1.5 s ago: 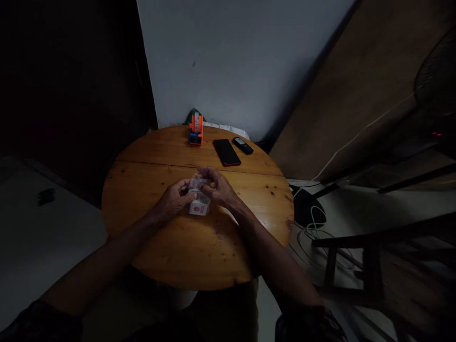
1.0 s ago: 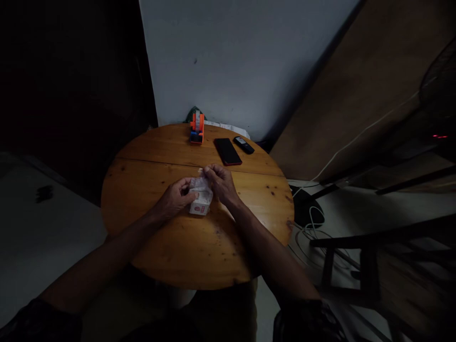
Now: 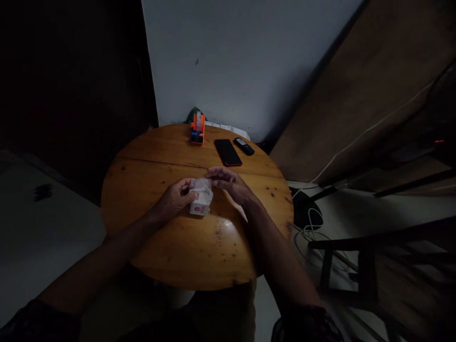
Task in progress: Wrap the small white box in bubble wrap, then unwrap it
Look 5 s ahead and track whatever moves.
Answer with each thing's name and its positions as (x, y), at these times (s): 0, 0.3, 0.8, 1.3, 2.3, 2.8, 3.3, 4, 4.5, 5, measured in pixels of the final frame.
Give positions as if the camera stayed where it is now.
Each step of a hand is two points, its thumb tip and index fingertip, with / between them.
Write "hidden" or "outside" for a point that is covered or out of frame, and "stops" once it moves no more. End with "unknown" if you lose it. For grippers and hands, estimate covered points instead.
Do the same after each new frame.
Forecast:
small white box with red print: (200, 205) (200, 205) (200, 204) (197, 204) (196, 197) (194, 195) (193, 195) (193, 194) (195, 194) (197, 192)
sheet of clear bubble wrap: (201, 195) (200, 195) (199, 194) (196, 197) (195, 193) (193, 191) (192, 192) (192, 192) (194, 192) (196, 190)
left hand: (201, 195)/(200, 183) (200, 195)/(200, 184) (199, 194)/(199, 185) (199, 190)/(197, 190) (197, 194)/(193, 174) (194, 191)/(190, 172) stops
right hand: (213, 183)/(210, 171) (201, 179)/(203, 174) (200, 177)/(204, 181) (197, 190)/(195, 193) (198, 182)/(200, 185) (198, 187)/(195, 188) (198, 192)/(194, 193) (202, 197)/(193, 194) (202, 196)/(196, 192) (198, 199)/(193, 182)

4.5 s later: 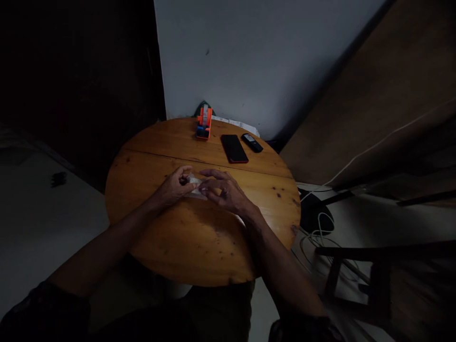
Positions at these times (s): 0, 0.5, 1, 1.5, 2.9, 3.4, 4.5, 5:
right hand: (204, 191)/(198, 187) (200, 194)/(196, 178) (201, 194)/(196, 186) (203, 191)/(203, 170) (211, 173)/(212, 167) (203, 170)/(207, 163) (202, 163)/(204, 156) (201, 178)/(190, 170)

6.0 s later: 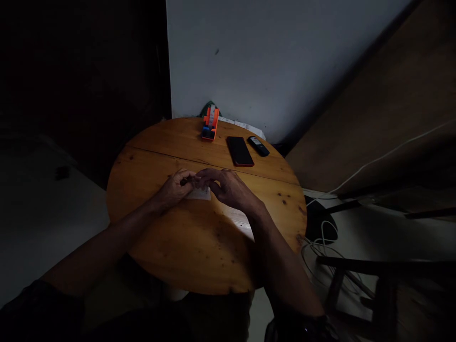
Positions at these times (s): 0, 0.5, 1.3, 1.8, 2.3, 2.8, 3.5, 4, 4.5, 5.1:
left hand: (196, 183)/(200, 180) (196, 184)/(200, 182) (198, 186)/(199, 184) (198, 187)/(199, 177) (194, 188)/(197, 171) (192, 183)/(193, 173) (197, 184)/(198, 175) (197, 184)/(197, 173) (193, 180)/(192, 172) (200, 189)/(197, 169)
right hand: (211, 182)/(194, 179) (205, 181)/(201, 170) (203, 184)/(200, 170) (201, 182)/(202, 170) (202, 177)/(201, 169) (210, 172)/(209, 166) (201, 182)/(200, 172) (200, 179)/(202, 169) (206, 191)/(204, 184) (208, 167)/(210, 170)

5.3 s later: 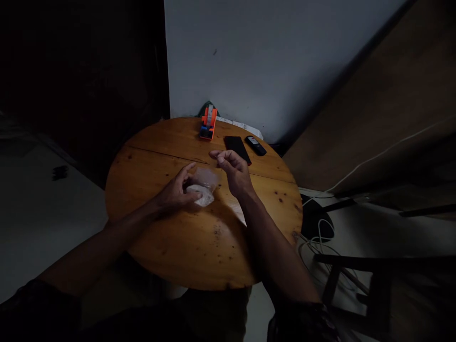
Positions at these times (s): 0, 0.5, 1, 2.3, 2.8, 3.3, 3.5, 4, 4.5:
small white box with red print: (200, 197) (198, 195) (194, 189) (197, 194) (195, 188) (195, 189) (198, 184) (263, 187) (263, 187)
sheet of clear bubble wrap: (202, 187) (201, 186) (197, 180) (200, 174) (202, 175) (203, 174) (202, 169) (200, 173) (200, 179)
left hand: (201, 195)/(196, 163) (201, 193)/(195, 164) (199, 188)/(191, 162) (187, 175)/(187, 161) (200, 188)/(195, 177) (187, 181)/(185, 180) (176, 175)/(173, 170) (183, 177)/(181, 157) (173, 161)/(178, 162)
right hand: (218, 157)/(218, 161) (213, 174)/(212, 158) (206, 175)/(206, 171) (214, 166)/(213, 171) (209, 164)/(213, 173) (215, 162)/(217, 171) (224, 163)/(222, 167) (225, 165)/(225, 158) (208, 191)/(202, 197)

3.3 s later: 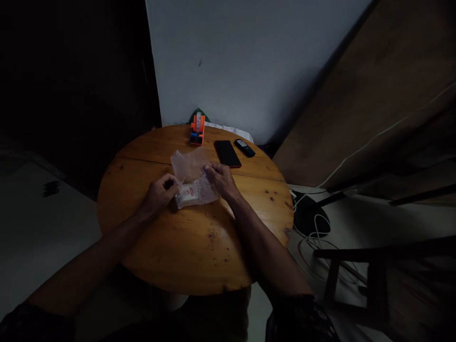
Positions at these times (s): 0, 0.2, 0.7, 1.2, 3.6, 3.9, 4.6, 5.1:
small white box with red print: (188, 194) (191, 189) (252, 188) stops
sheet of clear bubble wrap: (194, 179) (193, 174) (191, 178) (190, 184) (189, 187) (188, 196) (192, 205) (190, 203)
left hand: (178, 187)/(176, 186) (168, 181)/(164, 177) (174, 183)/(171, 164) (163, 168)/(169, 169) (191, 219)/(196, 191) (184, 232)/(193, 199) (190, 209)/(196, 183) (186, 209)/(195, 179)
right hand: (205, 166)/(207, 175) (214, 167)/(213, 171) (216, 168)/(215, 161) (198, 195)/(194, 201) unknown

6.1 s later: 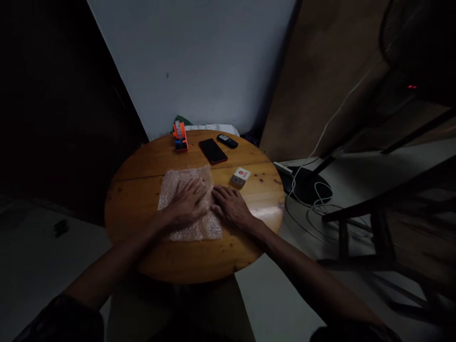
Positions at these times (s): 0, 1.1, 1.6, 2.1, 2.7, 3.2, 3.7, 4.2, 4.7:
small white box with red print: (240, 177) (188, 190) (197, 186) (192, 196) (191, 196) (192, 197) (190, 198) (192, 196) (192, 195)
sheet of clear bubble wrap: (190, 203) (187, 203) (187, 203) (187, 203) (186, 204) (180, 201) (180, 202) (188, 192) (186, 190)
left hand: (208, 206)/(209, 186) (217, 218)/(217, 197) (191, 208)/(192, 187) (188, 211)/(186, 182) (188, 213)/(186, 183) (189, 214)/(188, 184) (183, 246)/(188, 212) (185, 196)/(185, 198) (187, 193)/(184, 194)
right hand: (210, 205)/(209, 192) (186, 190)/(188, 187) (197, 185)/(198, 182) (195, 203)/(192, 189) (196, 204)/(193, 190) (195, 206)/(193, 192) (191, 197)/(189, 189) (201, 195)/(193, 185) (197, 192)/(201, 190)

